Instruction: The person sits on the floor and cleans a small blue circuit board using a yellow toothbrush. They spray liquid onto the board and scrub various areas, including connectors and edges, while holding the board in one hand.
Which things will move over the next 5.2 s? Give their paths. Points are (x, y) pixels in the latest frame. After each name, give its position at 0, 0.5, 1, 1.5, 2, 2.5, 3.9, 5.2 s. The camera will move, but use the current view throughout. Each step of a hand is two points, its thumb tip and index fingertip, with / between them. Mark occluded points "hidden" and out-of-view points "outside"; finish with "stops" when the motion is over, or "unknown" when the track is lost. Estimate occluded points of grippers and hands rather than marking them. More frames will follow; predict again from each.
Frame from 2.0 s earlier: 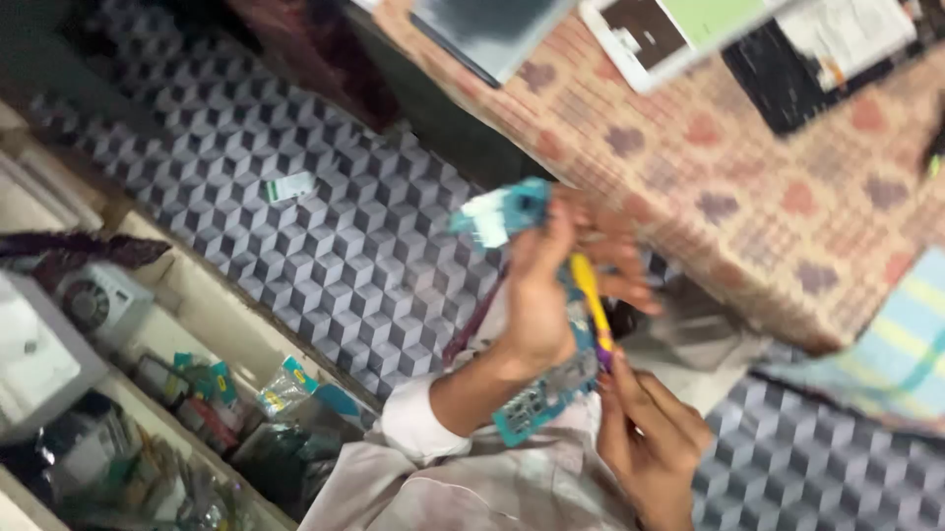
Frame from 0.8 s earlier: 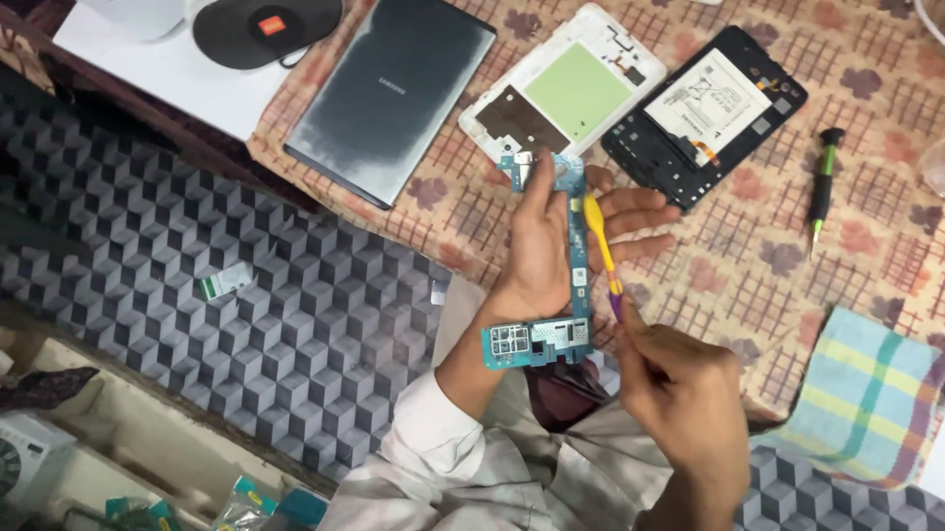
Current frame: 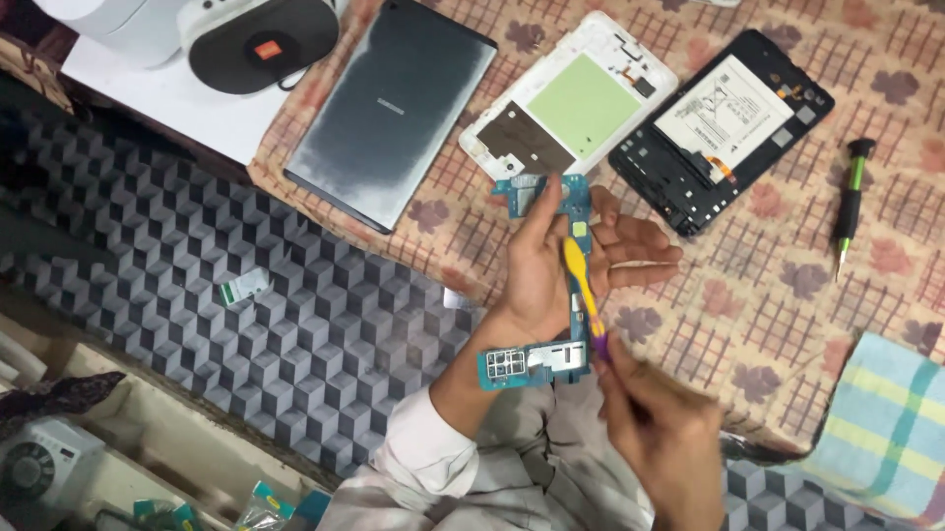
blue circuit board: (577, 286) (579, 270) (584, 276) (584, 282) (587, 294) (608, 329) (614, 330) (594, 333)
yellow and purple toothbrush: (594, 313) (593, 353) (604, 329) (631, 296) (704, 251) (697, 266) (625, 263) (579, 362)
left hand: (545, 174)/(604, 228) (561, 174)/(612, 231) (562, 181)/(622, 233) (583, 221)/(631, 222) (596, 307)/(622, 170) (555, 247)/(673, 220) (552, 243)/(628, 213) (547, 204)/(596, 254)
right hand: (611, 376)/(615, 341) (604, 402)/(601, 374) (614, 387)/(615, 359) (635, 368)/(640, 336) (631, 309)/(658, 304) (641, 307)/(643, 318) (681, 303)/(684, 281) (586, 401)/(580, 399)

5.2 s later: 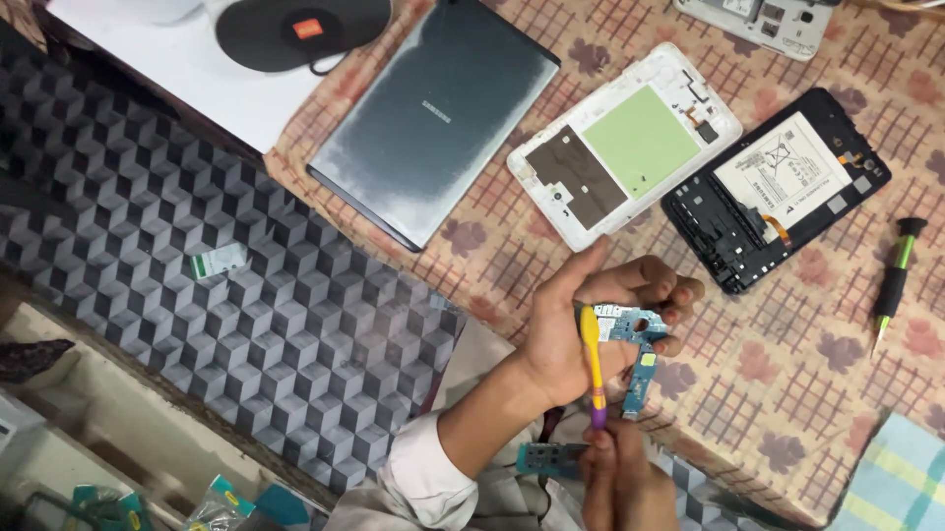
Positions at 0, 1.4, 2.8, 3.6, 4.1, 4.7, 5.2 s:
yellow and purple toothbrush: (596, 386) (613, 391) (651, 381) (611, 404) (612, 374) (610, 381) (592, 388)
left hand: (594, 233)/(649, 297) (615, 232)/(638, 307) (625, 259)/(669, 270) (599, 288)/(639, 278) (607, 236)/(638, 307) (583, 219)/(633, 299) (596, 232)/(640, 309)
right hand: (604, 429)/(595, 425) (619, 435)/(612, 433) (645, 436)/(633, 434) (622, 447)/(611, 446) (618, 435)/(610, 432) (619, 438)/(609, 429) (605, 434)/(599, 427)

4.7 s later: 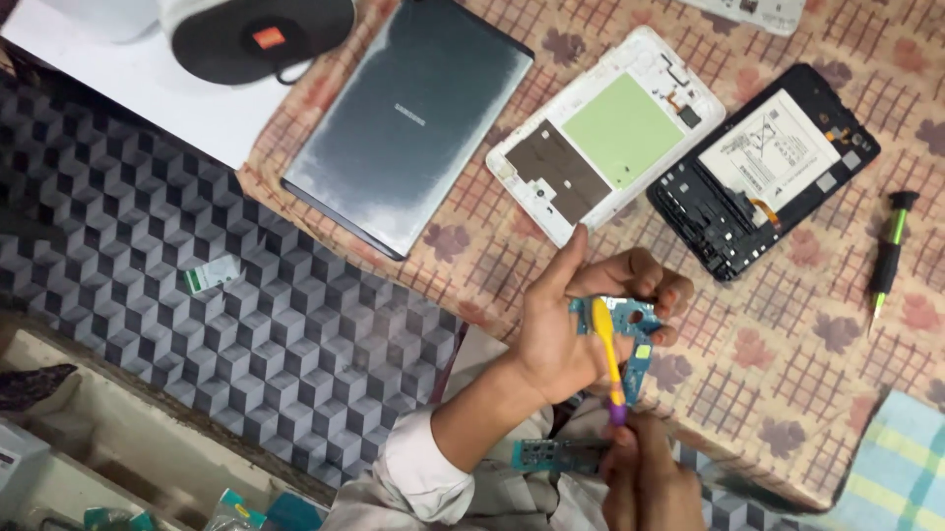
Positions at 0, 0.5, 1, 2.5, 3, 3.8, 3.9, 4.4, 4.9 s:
blue circuit board: (636, 375) (644, 389) (646, 384) (646, 376) (641, 385) (637, 388) (637, 382) (647, 388) (653, 394)
yellow and purple toothbrush: (614, 381) (596, 389) (614, 385) (621, 373) (594, 393) (599, 397) (607, 380) (605, 376) (599, 384)
left hand: (573, 221)/(627, 300) (587, 234)/(634, 310) (598, 242)/(623, 303) (592, 239)/(651, 281) (576, 235)/(646, 269) (568, 234)/(651, 267) (569, 234)/(643, 276) (582, 244)/(639, 275) (542, 235)/(654, 276)

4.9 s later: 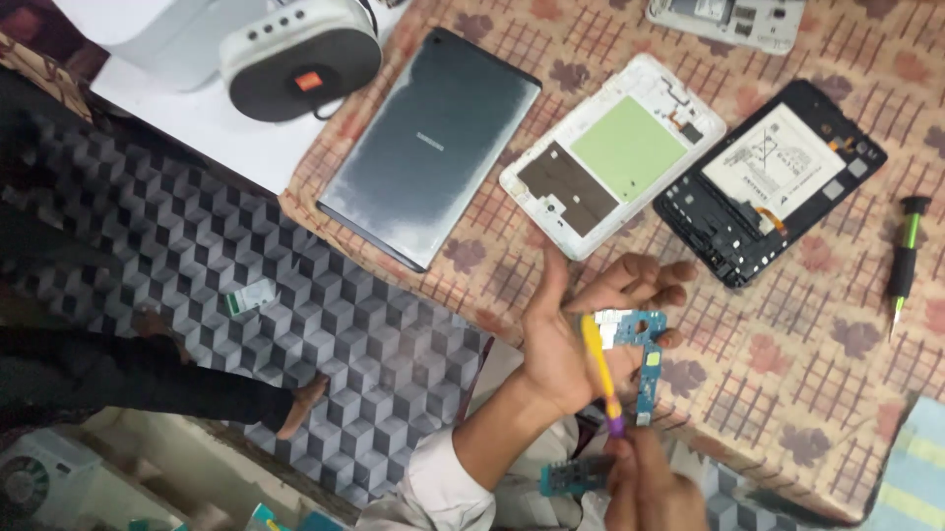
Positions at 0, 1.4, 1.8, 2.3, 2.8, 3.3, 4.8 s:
blue circuit board: (648, 391) (670, 315) (664, 346) (664, 356) (664, 350) (656, 348) (665, 343)
yellow and purple toothbrush: (608, 394) (725, 292) (694, 348) (677, 339) (652, 366) (640, 356) (676, 339)
left hand: (540, 245)/(644, 279) (568, 249)/(602, 250) (580, 271)/(676, 239) (594, 257)/(658, 246) (593, 260)/(655, 244) (590, 262)/(654, 258) (581, 285)/(679, 221)
right hand: (626, 444)/(615, 439) (738, 355)/(745, 350) (730, 401)/(745, 388) (694, 387)/(709, 360) (659, 409)/(668, 389) (652, 415)/(661, 386) (689, 391)/(703, 367)

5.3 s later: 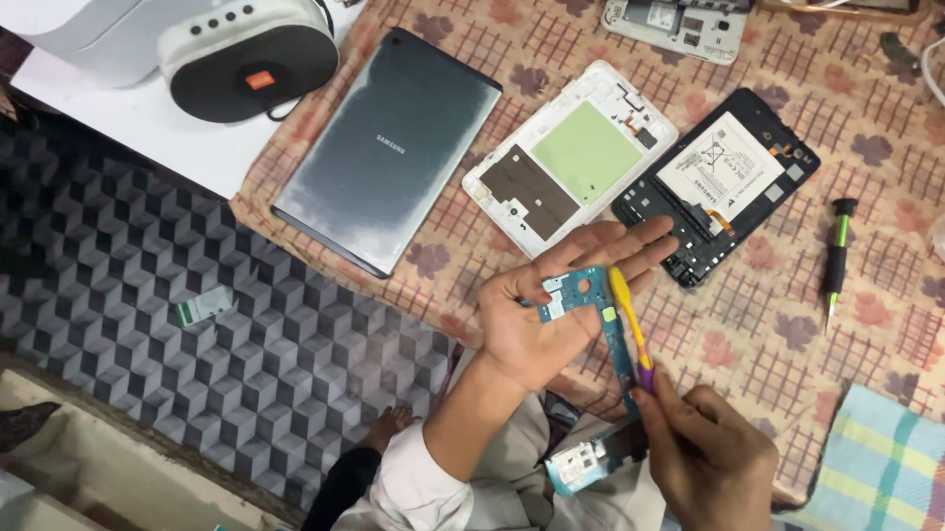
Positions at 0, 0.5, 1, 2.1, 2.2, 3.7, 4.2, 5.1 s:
blue circuit board: (620, 355) (618, 355) (606, 355) (609, 351) (611, 357) (601, 347) (599, 353) (594, 352)
yellow and purple toothbrush: (641, 350) (632, 358) (624, 376) (553, 368) (569, 359) (576, 371) (567, 348) (602, 339)
left hand: (537, 285)/(625, 224) (530, 285)/(600, 230) (527, 282)/(581, 258) (529, 267)/(585, 249) (534, 237)/(574, 260) (528, 244)/(564, 259) (529, 255)/(580, 267) (521, 287)/(561, 250)
right hand: (642, 393)/(655, 368) (637, 406)/(651, 380) (631, 417)/(642, 399) (575, 417)/(582, 390) (587, 408)/(595, 372) (586, 410)/(593, 378) (585, 398)/(594, 369) (608, 391)/(620, 366)

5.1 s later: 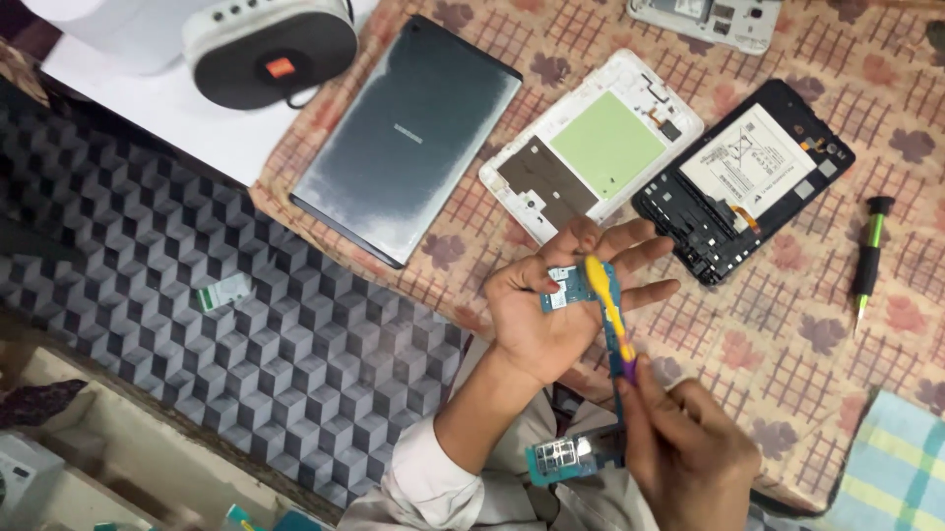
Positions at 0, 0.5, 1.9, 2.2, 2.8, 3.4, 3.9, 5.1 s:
blue circuit board: (614, 353) (621, 355) (614, 371) (613, 381) (613, 386) (616, 367) (684, 251) (665, 275)
yellow and purple toothbrush: (622, 339) (610, 370) (681, 367) (674, 366) (675, 386) (854, 374) (876, 306) (874, 305)
left hand: (541, 282)/(584, 247) (542, 278)/(589, 240) (561, 281)/(617, 273) (571, 289)/(635, 292) (560, 287)/(613, 276) (501, 277)/(546, 236) (583, 235)/(602, 159) (559, 206)/(594, 209)
right hand: (626, 393)/(640, 368) (620, 406)/(632, 380) (717, 406)/(720, 381) (745, 417)/(722, 372) (728, 434)/(712, 387) (815, 401)/(823, 374) (778, 345)/(792, 318) (775, 334)/(813, 300)

